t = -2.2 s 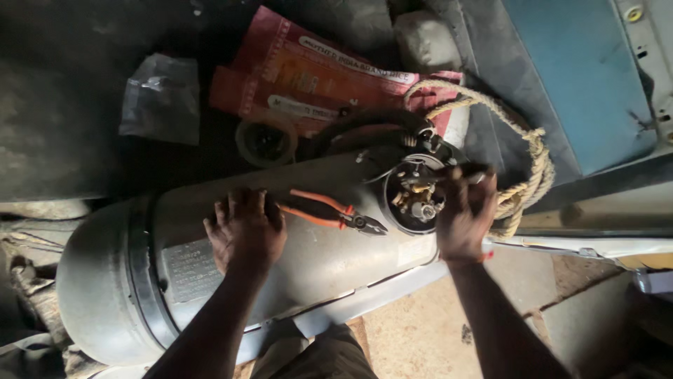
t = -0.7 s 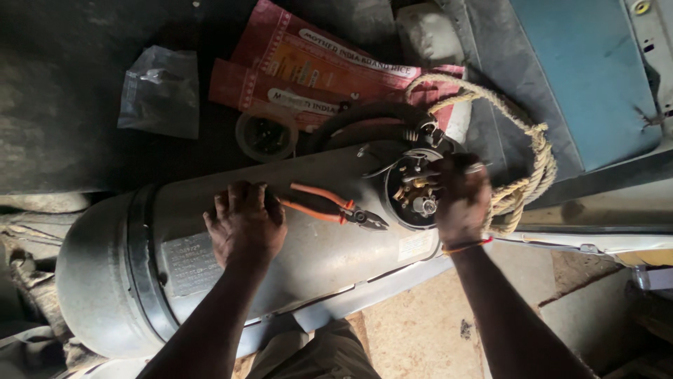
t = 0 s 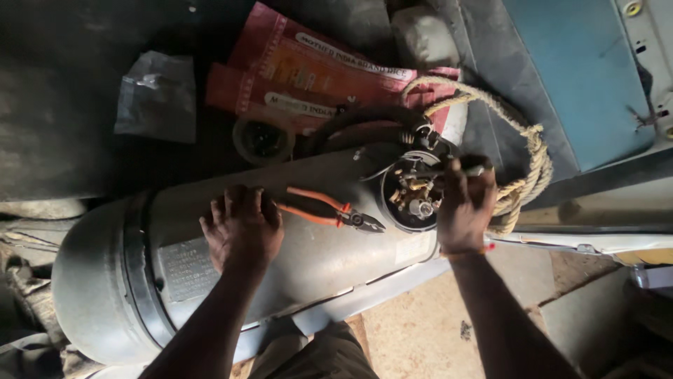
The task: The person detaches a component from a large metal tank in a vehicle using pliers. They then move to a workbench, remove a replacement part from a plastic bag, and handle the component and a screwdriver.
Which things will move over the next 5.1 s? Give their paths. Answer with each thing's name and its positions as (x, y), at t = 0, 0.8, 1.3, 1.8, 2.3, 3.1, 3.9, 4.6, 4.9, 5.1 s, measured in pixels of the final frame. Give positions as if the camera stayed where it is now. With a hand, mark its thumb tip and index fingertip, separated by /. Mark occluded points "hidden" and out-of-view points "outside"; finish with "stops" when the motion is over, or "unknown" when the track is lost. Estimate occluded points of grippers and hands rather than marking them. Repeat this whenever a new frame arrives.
metal wrench: (448, 175) (399, 211) (436, 179) (444, 175) (424, 198) (400, 204) (470, 159) (446, 172) (436, 168) (444, 166)
right hand: (454, 164)/(454, 165) (381, 220)/(383, 200) (437, 172)/(432, 171) (449, 166)/(447, 163) (404, 197)/(422, 178) (392, 203)/(396, 187) (485, 147)/(471, 150) (449, 162)/(440, 166) (436, 162)/(428, 167) (440, 162)/(433, 166)

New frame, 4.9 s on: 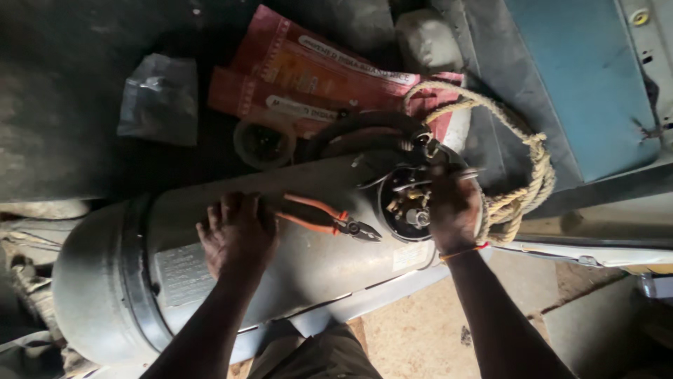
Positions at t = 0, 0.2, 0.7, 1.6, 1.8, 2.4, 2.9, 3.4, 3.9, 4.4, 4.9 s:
metal wrench: (436, 180) (445, 178) (440, 184) (437, 206) (445, 194) (421, 211) (406, 210) (387, 209) (375, 216) (492, 185) (479, 182)
left hand: (270, 210)/(254, 200) (271, 213)/(258, 205) (271, 210)/(255, 194) (268, 211)/(258, 204) (269, 210)/(257, 204) (271, 211)/(259, 202) (272, 212)/(258, 198) (270, 211)/(258, 200) (270, 214)/(253, 199) (356, 199)/(369, 178) (404, 185)/(389, 186)
right hand: (436, 174)/(428, 178) (440, 174)/(433, 178) (427, 176)/(426, 172) (425, 200)/(439, 193) (446, 187)/(473, 172) (410, 213)/(425, 199) (391, 213)/(413, 190) (365, 227)/(364, 209) (362, 234)/(359, 221) (481, 175)/(494, 170) (472, 175)/(481, 173)

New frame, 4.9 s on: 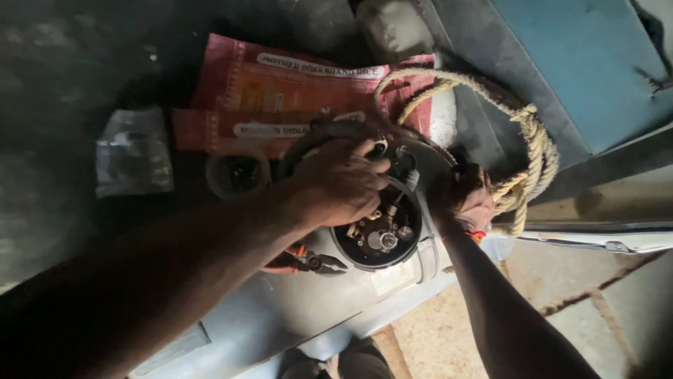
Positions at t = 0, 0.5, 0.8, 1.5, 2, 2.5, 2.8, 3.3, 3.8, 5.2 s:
metal wrench: (459, 177) (463, 179) (458, 177) (456, 177) (458, 177) (459, 178) (458, 177) (460, 176) (459, 177) (460, 207)
left hand: (356, 205)/(339, 209) (368, 209)/(354, 208) (367, 211)/(352, 209) (366, 209)/(354, 204) (366, 211)/(355, 205) (355, 209)/(341, 206) (363, 208)/(353, 204) (360, 205)/(347, 199) (277, 145)/(207, 52) (201, 270)/(183, 266)
right hand: (448, 170)/(459, 166) (445, 172)/(457, 172) (445, 173)/(458, 169) (444, 172)/(456, 170) (444, 173)/(455, 171) (445, 173)/(457, 171) (446, 172)/(456, 170) (446, 171)/(458, 171) (441, 173)/(451, 175) (431, 213)/(431, 198)

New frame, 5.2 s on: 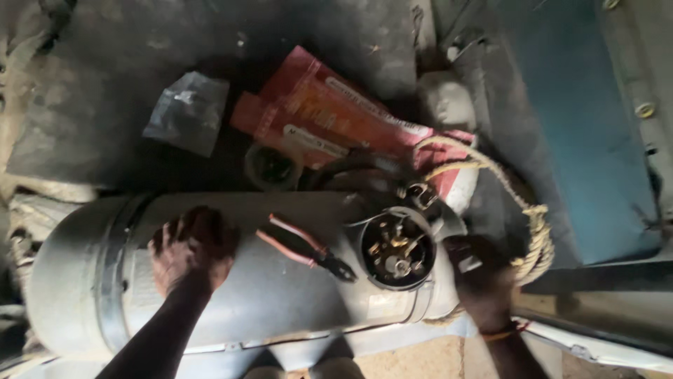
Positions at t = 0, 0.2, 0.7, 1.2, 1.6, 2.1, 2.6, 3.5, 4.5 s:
metal wrench: (468, 263) (435, 251) (415, 214) (411, 225) (409, 238) (410, 253) (424, 234) hidden hidden
left hand: (229, 232)/(212, 222) (231, 223)/(212, 213) (228, 227)/(211, 216) (226, 224)/(206, 210) (232, 225)/(212, 213) (228, 221)/(212, 209) (231, 230)/(207, 205) (229, 227)/(211, 209) (237, 228)/(201, 199)
right hand: (441, 260)/(446, 247) (431, 239)/(430, 224) (430, 193)/(412, 192) (428, 214)/(414, 220) (417, 222)/(412, 231) (405, 232)/(398, 236) (422, 228)/(420, 219) (281, 162)/(288, 148) (403, 172)/(402, 150)

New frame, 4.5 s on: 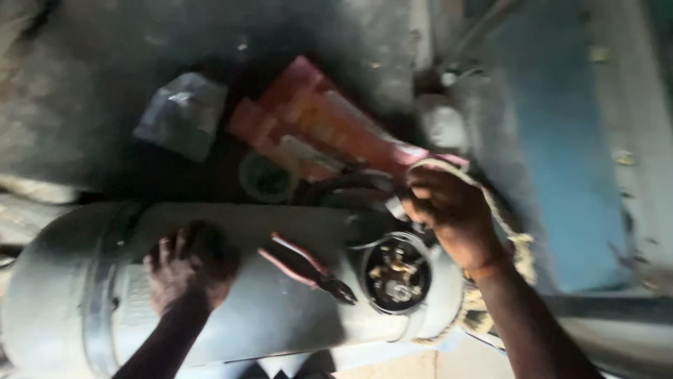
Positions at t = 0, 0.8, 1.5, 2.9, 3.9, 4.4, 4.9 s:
clear plastic tub with green screwdriver and small parts: (268, 176) (268, 176) (268, 176) (349, 175) outside outside outside
small metal valve component: (400, 207) (397, 258) (401, 262) stops
left hand: (236, 247)/(199, 215) (221, 241)/(209, 233) (228, 247)/(212, 234) (227, 259)/(199, 222) outside outside outside
right hand: (412, 206)/(412, 184) (406, 275)/(394, 260) (383, 223)/(380, 206) (394, 179)/(386, 171) outside outside outside

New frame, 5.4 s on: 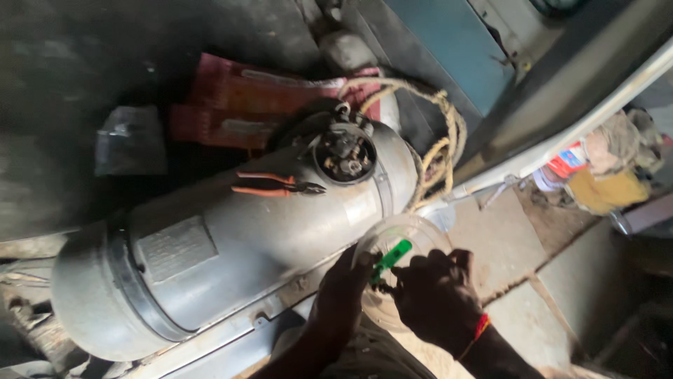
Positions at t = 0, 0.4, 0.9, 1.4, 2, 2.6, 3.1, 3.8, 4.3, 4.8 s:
clear plastic tub with green screwdriver and small parts: (405, 272) (380, 254) (365, 244) (328, 220) (316, 215) (296, 203) (270, 216) (272, 213) (272, 211) (267, 216)
left hand: (368, 259)/(377, 246) (347, 248)/(354, 234) (335, 239)/(344, 230) (283, 230)/(302, 220) (266, 233)/(272, 217) (250, 221)/(269, 204) (224, 236)/(248, 214) (227, 228)/(252, 211) (225, 225)/(252, 209) (221, 234)/(244, 215)
right hand: (398, 285)/(396, 276) (390, 263)/(398, 261) (372, 258)/(374, 249) (392, 159)/(391, 160) (356, 134)/(352, 131) (351, 137)/(351, 133) (348, 135)/(356, 129) (353, 133)/(352, 130) (349, 139)/(349, 134) (342, 134)/(345, 132)

